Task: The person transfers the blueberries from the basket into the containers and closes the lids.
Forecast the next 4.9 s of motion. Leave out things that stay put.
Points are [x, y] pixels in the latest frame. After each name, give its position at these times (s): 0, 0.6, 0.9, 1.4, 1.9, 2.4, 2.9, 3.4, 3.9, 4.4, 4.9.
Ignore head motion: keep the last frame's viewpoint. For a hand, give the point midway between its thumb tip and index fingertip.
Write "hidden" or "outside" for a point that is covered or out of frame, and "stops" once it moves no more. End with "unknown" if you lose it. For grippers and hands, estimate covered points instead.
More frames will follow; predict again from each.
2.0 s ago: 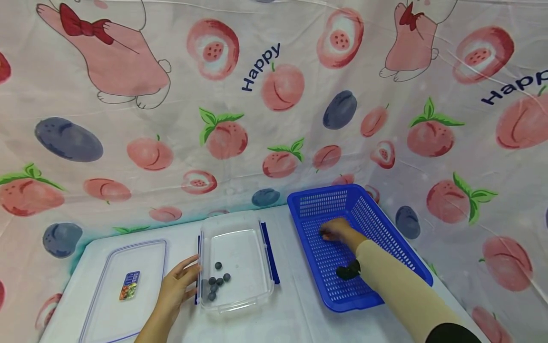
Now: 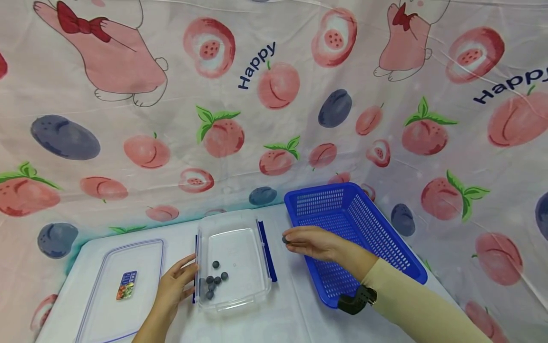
dark blueberry: [285, 239] [265, 241] [257, 247] [248, 250] [243, 245] [235, 248] [231, 249] [225, 260] [226, 263] [228, 268] [229, 271]
right hand: [287, 236] [267, 240] [258, 243] [250, 247] [246, 242] [238, 245] [232, 247] [226, 257] [227, 262] [228, 267] [231, 268]

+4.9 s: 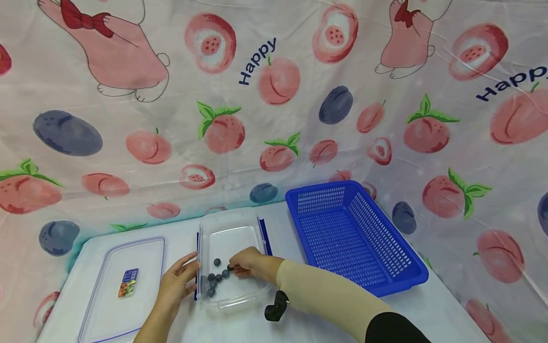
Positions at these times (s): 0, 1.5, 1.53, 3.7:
clear plastic lid with blue trim and label: [128, 284] [128, 283] [128, 283] [118, 294]
left hand: [199, 256] [92, 297] [92, 298] outside
right hand: [232, 265] [161, 300] [162, 301] [156, 312]

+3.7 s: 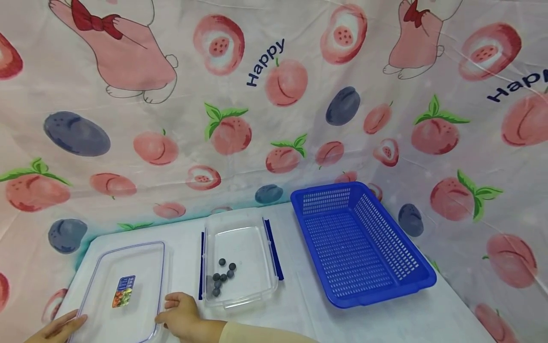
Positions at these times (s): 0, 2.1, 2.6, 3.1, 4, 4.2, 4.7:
clear plastic lid with blue trim and label: [123, 292] [136, 285] [152, 279] [173, 273] [202, 264] [207, 262] [218, 257]
right hand: [161, 310] [180, 300] [198, 294] [217, 289] [244, 280] [249, 279] [259, 273]

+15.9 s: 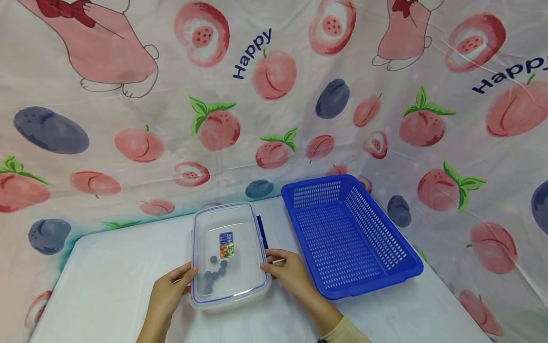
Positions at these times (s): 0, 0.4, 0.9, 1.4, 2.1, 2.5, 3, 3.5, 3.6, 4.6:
left hand: [198, 265] [198, 265] [198, 265] [194, 265] [197, 268] [196, 268] [187, 265] [190, 268] [189, 266] [189, 261]
right hand: [264, 258] [265, 258] [265, 259] [267, 257] [266, 257] [266, 257] [274, 252] [272, 255] [273, 255] [271, 247]

